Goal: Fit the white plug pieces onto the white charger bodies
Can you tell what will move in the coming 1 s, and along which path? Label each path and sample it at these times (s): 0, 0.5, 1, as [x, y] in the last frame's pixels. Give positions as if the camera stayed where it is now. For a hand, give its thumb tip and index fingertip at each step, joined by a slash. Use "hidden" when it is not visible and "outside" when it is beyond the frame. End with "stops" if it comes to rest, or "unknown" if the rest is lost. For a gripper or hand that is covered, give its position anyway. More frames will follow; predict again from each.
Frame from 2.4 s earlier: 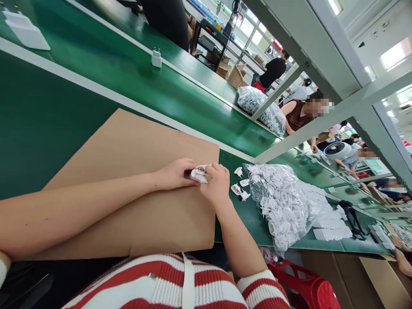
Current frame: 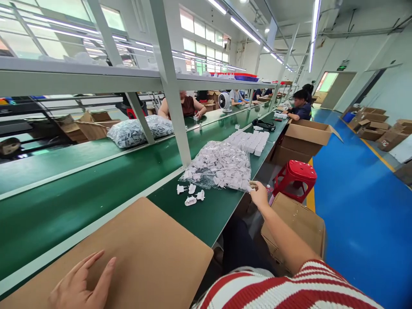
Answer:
clear bag of white plug pieces: [220, 166] [221, 165] [217, 156]
left hand: [112, 262]/[107, 240] [115, 261]/[117, 258] [112, 264]/[112, 258]
right hand: [250, 188]/[249, 183] [248, 174]/[249, 175] [241, 142]/[241, 140]

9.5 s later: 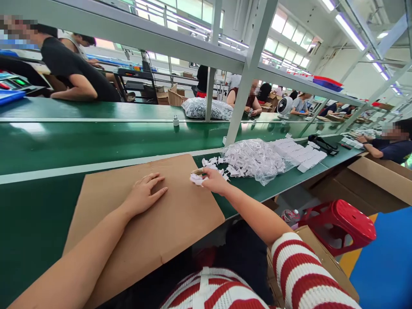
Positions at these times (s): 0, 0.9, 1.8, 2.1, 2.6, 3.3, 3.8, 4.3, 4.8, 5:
white plug piece: [196, 179] [182, 180] [175, 185] [180, 185] [179, 190] [182, 188] [192, 170] [182, 184] [180, 188] [180, 188]
white charger body: hidden [190, 142] [190, 142] [190, 142] [190, 142] [190, 142] [179, 157] [177, 183] [173, 185] [173, 185]
left hand: [165, 188]/[164, 179] [166, 177]/[165, 175] [166, 175]/[161, 193] [176, 181]/[176, 186] [173, 181]/[172, 192] [190, 147]/[177, 143] [181, 160]/[176, 159] [186, 190]/[183, 187] [184, 190]/[181, 192] [184, 189]/[181, 192]
right hand: [194, 184]/[193, 177] [183, 182]/[181, 177] [177, 186]/[178, 180] [178, 185]/[181, 172] [179, 190]/[176, 186] [179, 190]/[180, 186] [194, 170]/[191, 167] [187, 181]/[181, 181] [187, 184]/[184, 187] [185, 185]/[182, 187]

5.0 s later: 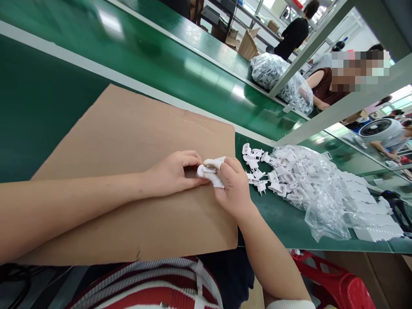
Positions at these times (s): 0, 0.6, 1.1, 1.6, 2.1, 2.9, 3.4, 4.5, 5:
white plug piece: [205, 171] [204, 170] [192, 160] [183, 164] [187, 160] [196, 166] [227, 148] [173, 60] [173, 60]
white charger body: [202, 173] [201, 173] [195, 167] [186, 170] [188, 167] [196, 172] [219, 156] [174, 73] [174, 73]
left hand: [210, 179]/[204, 177] [210, 179]/[204, 175] [195, 176]/[209, 170] [192, 163]/[206, 174] [190, 161]/[206, 171] [195, 157]/[201, 172] [215, 158]/[209, 145] [227, 162]/[228, 158] [226, 161]/[224, 165]
right hand: [214, 173]/[210, 175] [211, 172]/[208, 168] [205, 177]/[207, 162] [205, 180]/[205, 166] [201, 183]/[214, 159] [197, 182]/[210, 158] [250, 162]/[253, 150] [236, 162]/[236, 151] [236, 163]/[235, 152]

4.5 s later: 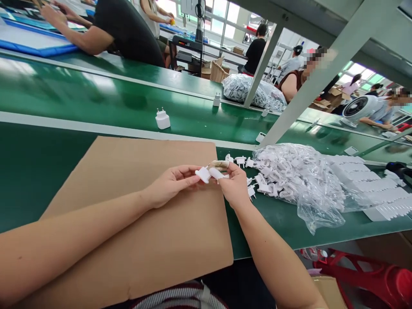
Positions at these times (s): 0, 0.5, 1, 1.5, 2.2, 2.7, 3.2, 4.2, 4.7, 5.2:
white plug piece: [203, 174] [204, 176] [200, 170] [205, 178] [200, 191] [209, 174] [190, 184] [184, 184] [185, 185] [184, 180]
white charger body: [261, 137] [261, 137] [261, 137] [261, 137] [235, 135] [193, 181] [180, 185] [175, 186] [176, 187] [174, 181]
left hand: [201, 176]/[206, 171] [199, 175]/[203, 179] [197, 168]/[200, 177] [200, 160]/[198, 156] [237, 139]/[231, 131] [189, 188]/[197, 166] [193, 194]/[198, 187] [192, 192]/[192, 194] [192, 192]/[193, 193] [183, 189]/[195, 179]
right hand: [210, 173]/[212, 164] [211, 174]/[211, 164] [209, 167]/[209, 164] [202, 180]/[204, 165] [205, 196]/[196, 188] [206, 173]/[206, 164] [200, 185]/[193, 182] [195, 186]/[185, 183] [200, 189]/[191, 188] [190, 186]/[186, 175]

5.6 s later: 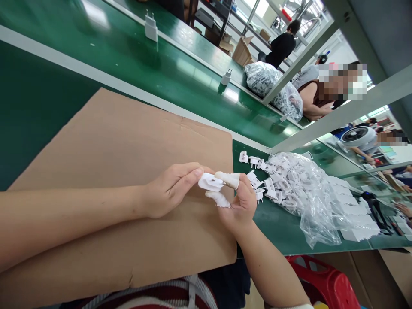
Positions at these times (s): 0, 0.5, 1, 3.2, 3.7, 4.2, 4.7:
white plug piece: [211, 181] [213, 184] [212, 185] [244, 111] stops
white charger body: [210, 185] [211, 187] [211, 189] [239, 120] stops
white plug piece: hidden hidden hidden [222, 171] [224, 171] [224, 168] [242, 165]
left hand: [203, 170]/[216, 180] [202, 187]/[220, 180] [202, 201]/[221, 180] unknown
right hand: [212, 187]/[217, 176] [214, 189]/[218, 177] [214, 189]/[218, 180] [220, 177]/[225, 163] [225, 164]/[227, 158] [222, 175]/[225, 170] [247, 165]/[239, 166]

